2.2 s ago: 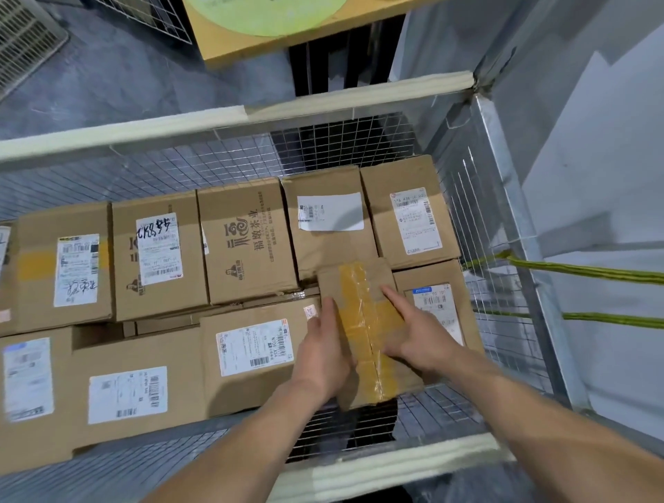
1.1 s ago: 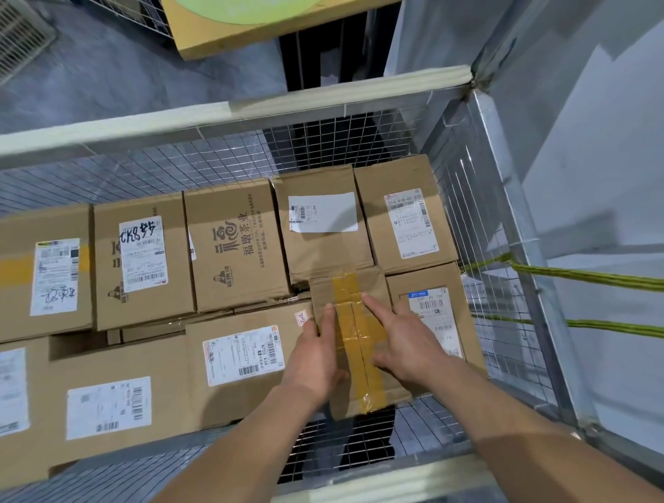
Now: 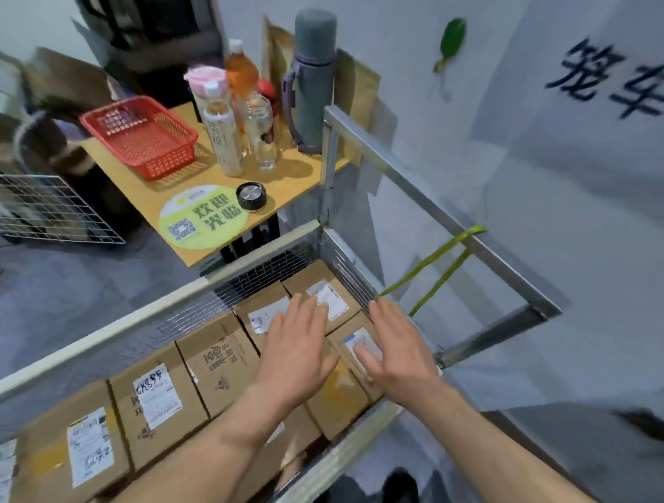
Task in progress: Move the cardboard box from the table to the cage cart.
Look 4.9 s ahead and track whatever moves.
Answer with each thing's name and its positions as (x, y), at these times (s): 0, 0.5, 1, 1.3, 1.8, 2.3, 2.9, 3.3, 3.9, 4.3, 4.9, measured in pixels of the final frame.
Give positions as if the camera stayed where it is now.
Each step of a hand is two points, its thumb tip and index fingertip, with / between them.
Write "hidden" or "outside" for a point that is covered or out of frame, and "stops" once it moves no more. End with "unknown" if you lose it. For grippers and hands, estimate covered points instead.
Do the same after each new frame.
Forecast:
long cardboard box with purple-printed tape: hidden hidden hidden hidden hidden hidden hidden hidden (315, 359) (330, 322) (357, 328)
left hand: (339, 352)/(320, 304) (558, 419)/(536, 324) unknown
right hand: (355, 341)/(370, 298) (611, 442)/(642, 378) unknown

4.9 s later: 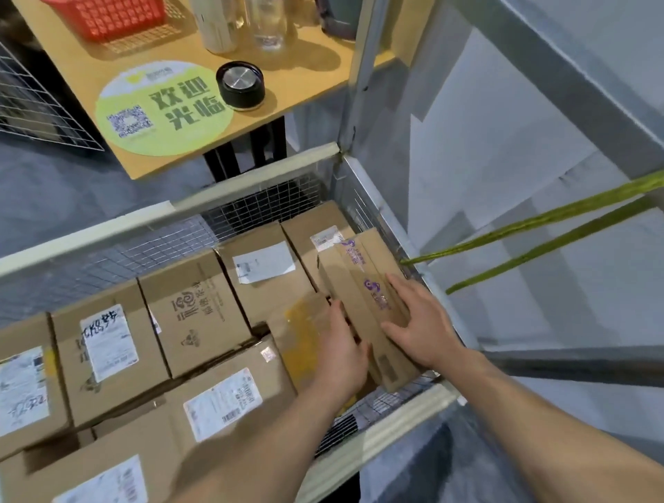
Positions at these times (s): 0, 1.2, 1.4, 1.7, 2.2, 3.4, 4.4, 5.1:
long cardboard box with purple-printed tape: (373, 306) (375, 312) (365, 310) (369, 312) (390, 318) (401, 322) stops
left hand: (369, 341)/(350, 294) (355, 347)/(334, 299) (331, 342)/(309, 289) (339, 309)/(324, 267) (348, 302)/(353, 276) unknown
right hand: (380, 321)/(386, 271) (396, 338)/(397, 285) (365, 349)/(389, 289) (356, 337)/(385, 279) (377, 352)/(398, 290) unknown

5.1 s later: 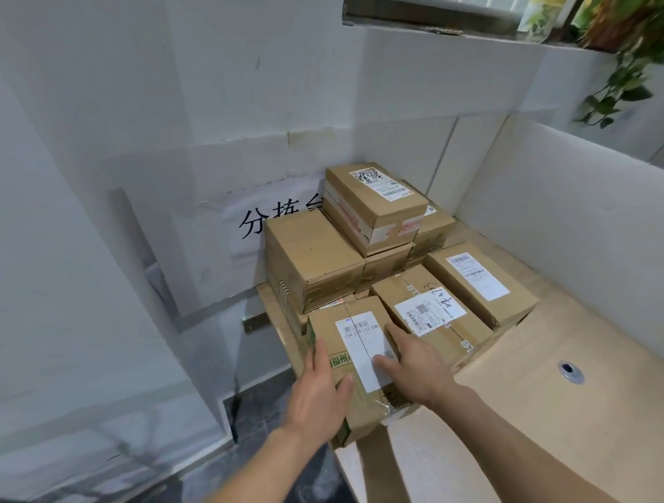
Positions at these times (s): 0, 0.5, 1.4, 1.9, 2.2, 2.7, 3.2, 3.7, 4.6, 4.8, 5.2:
cardboard box with green print: (359, 361) (340, 380) hidden outside outside outside outside outside hidden hidden hidden
left hand: (353, 373)/(331, 332) (334, 412)/(296, 362) unknown
right hand: (375, 354)/(381, 341) (353, 398)/(361, 341) unknown

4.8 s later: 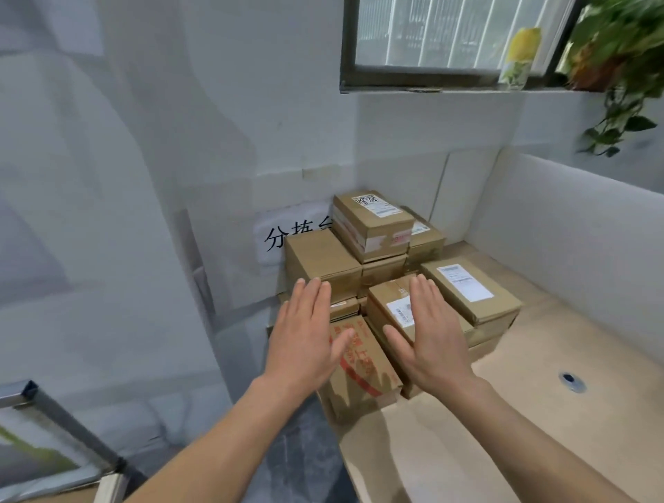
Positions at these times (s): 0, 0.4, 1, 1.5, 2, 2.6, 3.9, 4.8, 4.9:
cardboard box with handwritten label and lettered tape: (407, 314) (407, 314) (405, 319) (418, 303) (329, 315) outside outside outside outside
left hand: (353, 322)/(323, 275) (373, 316)/(352, 281) (396, 326)/(381, 313) (407, 331)/(392, 293) (322, 335)/(271, 295) outside unknown
right hand: (386, 323)/(413, 277) (419, 316)/(433, 305) (422, 320)/(447, 312) (428, 316)/(455, 286) (340, 327)/(373, 262) outside outside outside outside

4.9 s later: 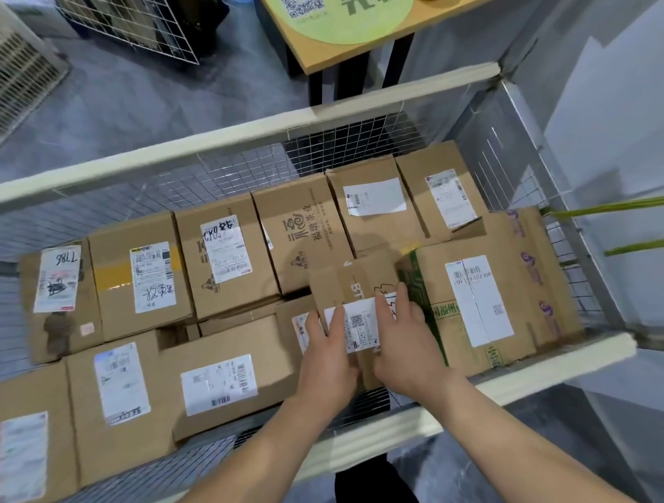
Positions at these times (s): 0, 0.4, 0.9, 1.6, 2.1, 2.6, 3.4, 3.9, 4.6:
cardboard box with handwritten label and lettered tape: (358, 319) (361, 325) (367, 337) (379, 342) stops
left hand: (356, 358)/(336, 299) (347, 370)/(342, 312) (342, 387)/(345, 330) unknown
right hand: (376, 351)/(381, 288) (379, 367)/(386, 301) (391, 362)/(391, 324) unknown

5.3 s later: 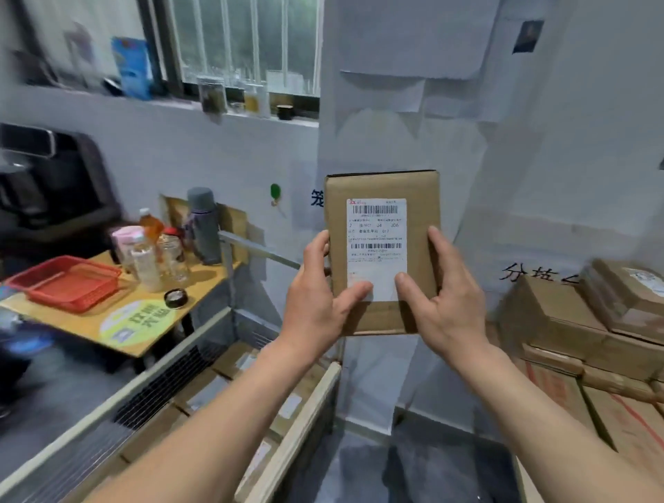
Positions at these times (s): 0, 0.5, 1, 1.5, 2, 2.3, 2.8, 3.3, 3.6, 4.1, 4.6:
plain cardboard box with white barcode label: (382, 252) (133, 303) (119, 447) outside outside outside outside outside outside hidden hidden
left hand: (367, 284)/(332, 232) (147, 336)/(84, 288) (128, 472)/(76, 453) outside outside outside outside (160, 402)/(133, 370) (196, 338)/(177, 304) (329, 289)/(307, 246) (533, 292)/(489, 257)
right hand: (401, 276)/(429, 230) (175, 314)/(194, 269) (146, 448)/(152, 411) outside/(191, 487) outside outside/(200, 502) (197, 496)/(196, 481) (181, 384)/(201, 350) (219, 326)/(251, 292) (359, 281)/(391, 245) (589, 291)/(616, 259)

